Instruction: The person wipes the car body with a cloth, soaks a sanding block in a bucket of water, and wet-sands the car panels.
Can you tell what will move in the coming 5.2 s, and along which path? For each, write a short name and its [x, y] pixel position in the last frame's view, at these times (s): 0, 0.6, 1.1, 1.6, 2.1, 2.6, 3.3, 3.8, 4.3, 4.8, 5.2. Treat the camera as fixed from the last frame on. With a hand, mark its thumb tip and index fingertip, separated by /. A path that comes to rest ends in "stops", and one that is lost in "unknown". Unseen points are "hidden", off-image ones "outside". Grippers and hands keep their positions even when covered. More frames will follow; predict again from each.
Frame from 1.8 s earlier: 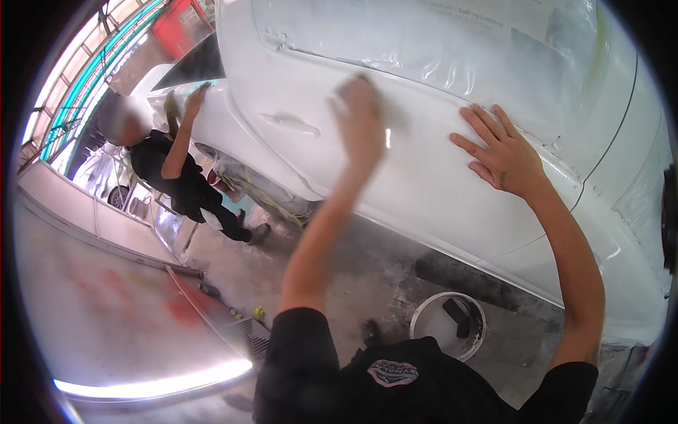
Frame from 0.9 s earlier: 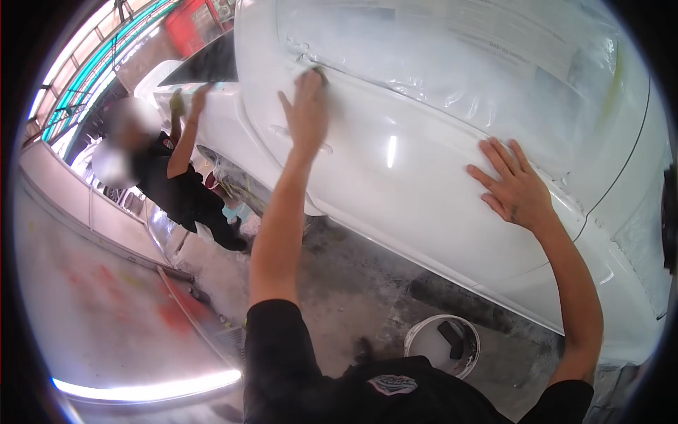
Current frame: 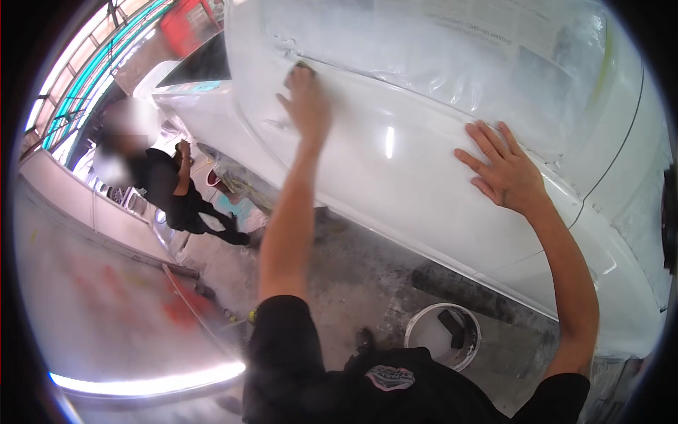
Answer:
dark gray sanding block: [301, 78] [302, 77] [312, 123] [373, 228] [276, 117] [268, 67] [259, 38] [259, 41] [261, 54] [257, 27] [258, 18]
left hand: [315, 85]/[306, 70] [307, 91]/[306, 70] [285, 127]/[297, 118] [347, 226]/[352, 206] [271, 100]/[273, 97] [268, 51]/[265, 53] [266, 25]/[261, 25] [267, 26]/[260, 25] [267, 36]/[261, 32] [267, 11]/[262, 11] [268, 3]/[261, 1]
right hand: [478, 179]/[461, 151] [477, 177]/[460, 148] [477, 178]/[462, 150] [383, 216]/[385, 205] [379, 130]/[367, 109] [399, 128]/[386, 103] [404, 129]/[391, 104] [403, 129]/[392, 105] stops

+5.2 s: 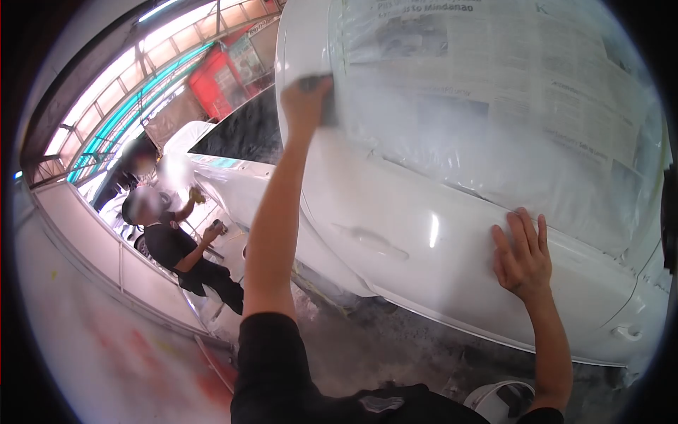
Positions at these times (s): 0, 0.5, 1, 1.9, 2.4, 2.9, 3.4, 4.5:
dark gray sanding block: [319, 100] [343, 188] [390, 350] [357, 373] [391, 284] [368, 208] [338, 187] [296, 69]
left hand: [331, 81]/[320, 76] [344, 168]/[341, 170] [383, 329]/[394, 327] [352, 365]/[349, 368] [350, 373]/[352, 370] [334, 412]/[336, 415] [321, 404]/[325, 405] [302, 377]/[305, 377]
right hand: [505, 250]/[499, 228] [501, 251]/[494, 231] [403, 364]/[389, 345] [350, 379]/[354, 358] [402, 310]/[394, 284] [386, 215]/[361, 196] [350, 195]/[337, 169] [296, 83]/[297, 57]

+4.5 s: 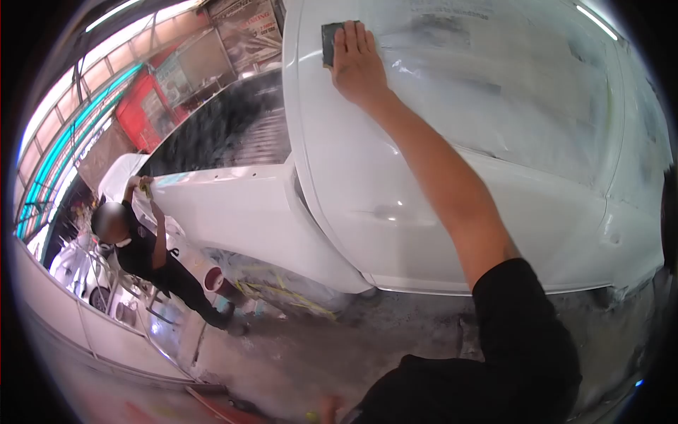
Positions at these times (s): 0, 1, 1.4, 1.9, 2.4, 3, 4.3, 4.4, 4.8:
dark gray sanding block: [339, 45] [345, 88] [350, 124] [439, 183] [384, 160] [494, 189] [581, 209] [578, 207] [584, 209]
left hand: [334, 391]/[335, 391] [336, 384]/[338, 386] [327, 393]/[329, 393] [329, 384]/[331, 385] [360, 376]/[363, 377] [392, 293]/[391, 286] [487, 170]/[480, 147] [486, 170]/[479, 146] [482, 169]/[475, 146]
right hand: [336, 58]/[341, 33] [348, 103]/[349, 73] [352, 139]/[352, 110] [440, 195]/[433, 171] [387, 176]/[382, 150] [496, 205]/[494, 179] [575, 217]/[585, 197] [575, 220]/[584, 199] [584, 221]/[588, 202]

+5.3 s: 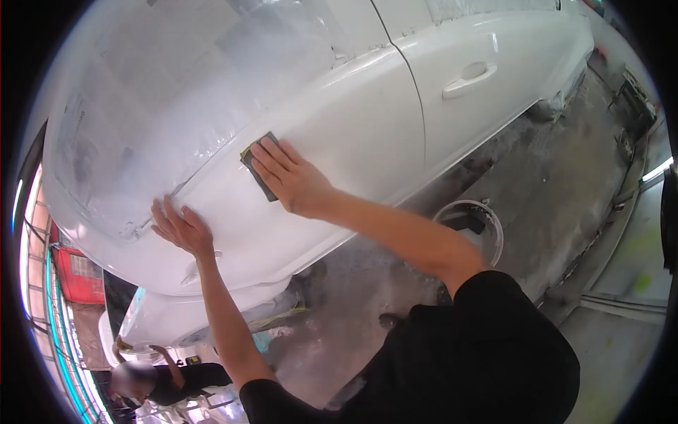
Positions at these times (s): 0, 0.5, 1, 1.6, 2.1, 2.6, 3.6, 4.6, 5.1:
dark gray sanding block: [265, 165] [341, 96] [416, 53] [323, 108] [381, 80] [297, 129] [363, 89] [385, 70] [388, 76]
left hand: [185, 209]/[167, 197] [184, 208]/[168, 195] [185, 211]/[169, 196] [184, 211]/[168, 196] [184, 211]/[167, 197] [185, 210]/[169, 197] [181, 212]/[165, 200] [240, 154]/[219, 144] [239, 155]/[217, 144]
right hand: [274, 185]/[254, 161] [363, 111]/[347, 83] [413, 79]/[409, 45] [329, 126]/[317, 97] [388, 105]/[377, 69] [312, 142]/[291, 122] [371, 103]/[356, 77] [396, 88]/[384, 58] [397, 93]/[384, 63]

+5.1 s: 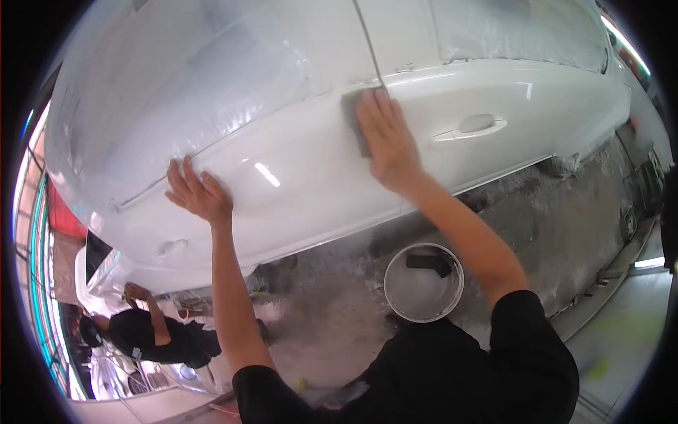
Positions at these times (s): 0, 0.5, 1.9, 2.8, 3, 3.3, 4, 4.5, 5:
dark gray sanding block: [363, 120] [314, 126] [353, 131] [369, 121] [329, 123] [329, 121] [341, 126] [273, 150] [348, 126]
right hand: [369, 140]/[361, 104] [324, 146]/[308, 114] [357, 148]/[340, 117] [378, 139]/[369, 107] [351, 140]/[336, 109] [344, 140]/[332, 106] [340, 146]/[329, 115] [290, 161]/[268, 134] [362, 145]/[348, 112]

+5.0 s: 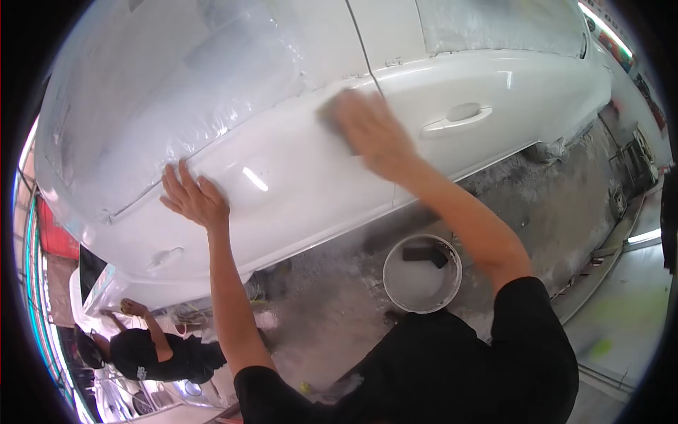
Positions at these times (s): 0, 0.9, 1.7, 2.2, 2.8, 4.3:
dark gray sanding block: [342, 120] [358, 114] [350, 125] [335, 118] [352, 105] [308, 130]
right hand: [357, 138]/[342, 106] [360, 132]/[352, 102] [355, 137]/[337, 110] [343, 133]/[333, 101] [366, 121]/[359, 89] [320, 145]/[302, 115]

